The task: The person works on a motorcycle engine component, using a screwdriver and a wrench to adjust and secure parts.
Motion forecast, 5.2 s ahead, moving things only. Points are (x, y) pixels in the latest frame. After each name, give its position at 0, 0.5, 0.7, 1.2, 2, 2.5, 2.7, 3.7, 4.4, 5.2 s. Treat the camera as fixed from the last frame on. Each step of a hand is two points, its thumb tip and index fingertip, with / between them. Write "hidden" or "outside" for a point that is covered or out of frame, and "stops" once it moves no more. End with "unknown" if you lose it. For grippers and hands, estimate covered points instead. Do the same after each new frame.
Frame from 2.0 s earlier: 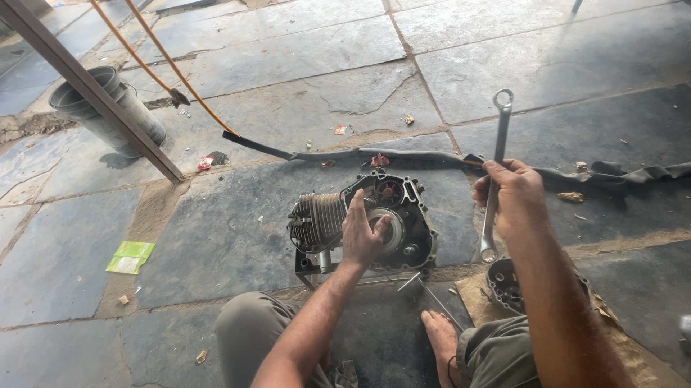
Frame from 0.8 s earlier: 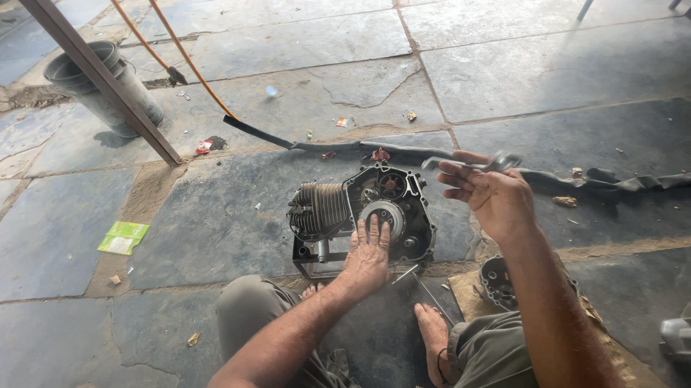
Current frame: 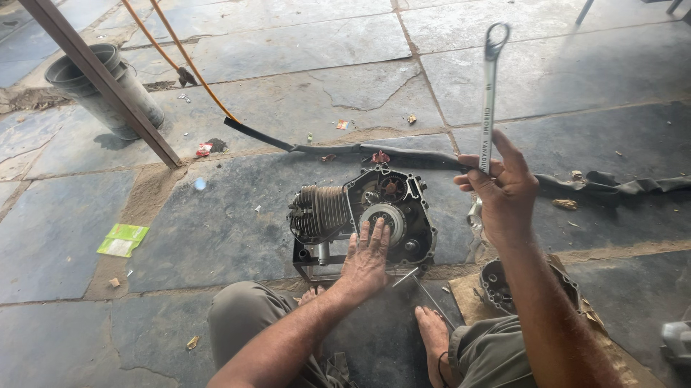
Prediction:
silver double-ended ring wrench: (486, 145) (475, 202) (464, 258) (494, 309) (486, 316) (483, 314) (493, 319) (494, 327) stops
right hand: (470, 168)/(491, 131) (467, 173)/(467, 161) (450, 197)/(449, 189) (467, 253)/(478, 234) (453, 265)/(463, 252) (423, 306)/(472, 297) (451, 340)/(481, 296) (429, 299)/(466, 294) (430, 302)/(468, 296) (432, 308)/(468, 298)

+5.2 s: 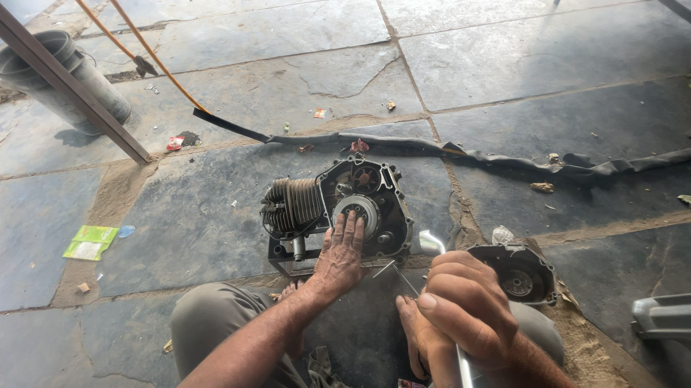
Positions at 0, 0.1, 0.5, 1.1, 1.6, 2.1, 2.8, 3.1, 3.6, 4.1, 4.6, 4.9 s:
silver double-ended ring wrench: (458, 329) (458, 329) (459, 328) (466, 322) (468, 325) (469, 331) (463, 330) (458, 334) (460, 319) (456, 322) (459, 316) (458, 313)
right hand: (398, 308)/(429, 298) (395, 302)/(431, 298) (395, 301)/(430, 297) (440, 353)/(445, 295) (419, 325)/(450, 300) (395, 300)/(446, 303) (395, 294)/(438, 306) (396, 310)/(429, 315) (432, 336)/(431, 283) (443, 373)/(423, 301) (441, 369)/(422, 298) (437, 356)/(418, 294)

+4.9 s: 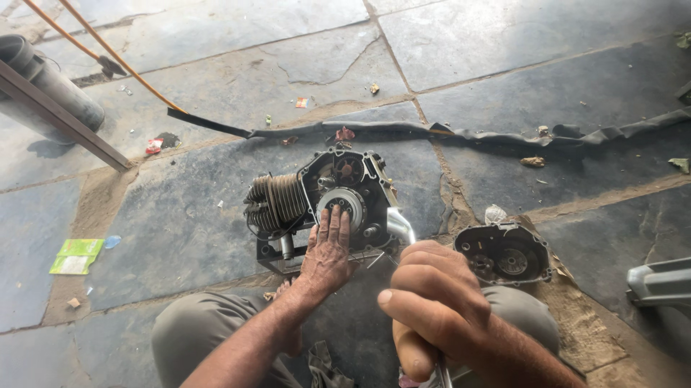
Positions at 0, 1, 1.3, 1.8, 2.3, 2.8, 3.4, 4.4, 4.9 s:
silver double-ended ring wrench: (432, 320) (421, 315) (416, 311) (420, 325) (419, 321) (437, 172) (468, 159) (500, 140) (488, 152)
left hand: (359, 265)/(342, 214) (364, 261)/(344, 215) (365, 261)/(344, 213) (363, 261)/(343, 214) (366, 259)/(344, 215) (358, 252)/(348, 208) (361, 256)/(350, 210) (362, 254)/(354, 209) (363, 258)/(356, 211)
right hand: (410, 370)/(391, 301) (381, 344)/(380, 304) (373, 357)/(368, 308) (391, 356)/(372, 287) (383, 334)/(382, 306) (433, 150)/(423, 151) (472, 136)/(468, 139) (491, 135)/(483, 136) (482, 137)/(474, 141)

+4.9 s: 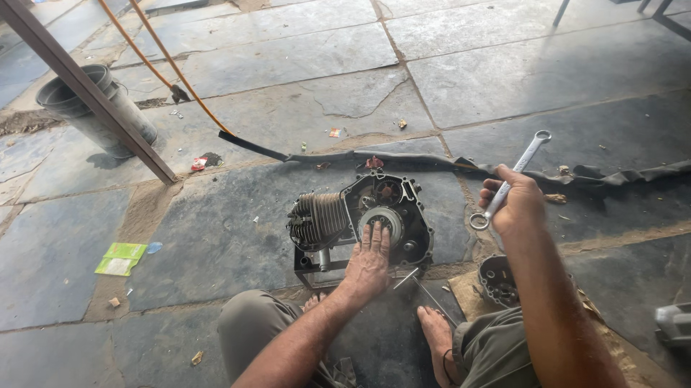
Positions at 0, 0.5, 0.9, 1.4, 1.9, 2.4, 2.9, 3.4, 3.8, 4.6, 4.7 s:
silver double-ended ring wrench: (511, 180) (513, 176) (513, 189) (499, 188) (481, 200) (461, 208) (451, 231) (441, 220) (440, 205) (443, 203) (447, 182)
left hand: (386, 273)/(383, 229) (386, 272)/(383, 227) (388, 275)/(382, 228) (383, 267)/(381, 226) (386, 270)/(383, 225) (389, 258)/(378, 226) (368, 244)/(347, 232) (379, 264)/(365, 211) (375, 279)/(372, 216) (380, 265)/(360, 203) (379, 267)/(362, 205)
right hand: (505, 166)/(498, 169) (512, 165)/(507, 167) (527, 171)/(515, 176) (532, 160)/(511, 170) (494, 163)/(478, 168) (429, 191)/(435, 201) (408, 222)/(416, 230) (399, 226)/(418, 225) (394, 218)/(411, 209) (411, 197)/(421, 202) (427, 163)/(428, 173)

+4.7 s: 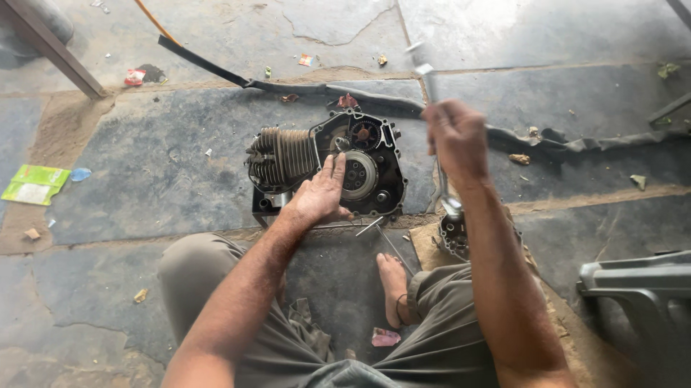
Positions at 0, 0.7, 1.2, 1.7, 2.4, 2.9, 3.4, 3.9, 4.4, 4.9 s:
silver double-ended ring wrench: (438, 135) (450, 132) (418, 139) (416, 142) (422, 145) (422, 165) (420, 166) (423, 178) (419, 186) (415, 187)
left hand: (350, 219)/(338, 151) (346, 217)/(340, 154) (344, 217)/(340, 154) (345, 217)/(345, 152) (341, 237)/(350, 175) (343, 234)/(351, 169) (369, 216)/(354, 154) (376, 209)/(356, 152) (369, 214)/(356, 150) (378, 207)/(356, 148)
right hand: (422, 110)/(420, 123) (474, 89)/(437, 115) (438, 119)/(423, 125) (431, 123)/(422, 124) (471, 109)/(479, 98) (477, 136)/(476, 139) (450, 147)/(458, 152) (440, 193)/(452, 175) (444, 200)/(449, 192) (432, 202)/(449, 203)

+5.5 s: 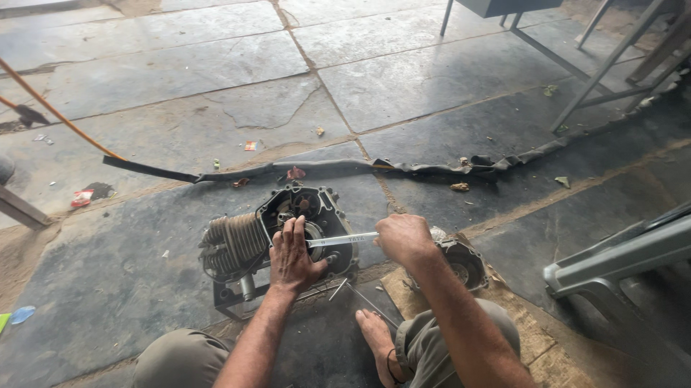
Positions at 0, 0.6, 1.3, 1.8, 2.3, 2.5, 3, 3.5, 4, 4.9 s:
left hand: (329, 263)/(300, 217) (328, 261)/(300, 216) (326, 261)/(299, 215) (334, 264)/(300, 216) (332, 261)/(300, 218) (332, 260)/(301, 218) (330, 261)/(303, 217) (327, 268)/(301, 214) (281, 302)/(271, 244) (318, 274)/(274, 221)
right hand: (375, 242)/(387, 239) (377, 246)/(390, 242) (374, 250)/(385, 242) (377, 250)/(373, 248) (346, 254)/(356, 252) (349, 254)/(357, 251) (353, 252)/(357, 251) (353, 255)/(353, 246) (360, 246)/(353, 243) (347, 256)/(348, 249)

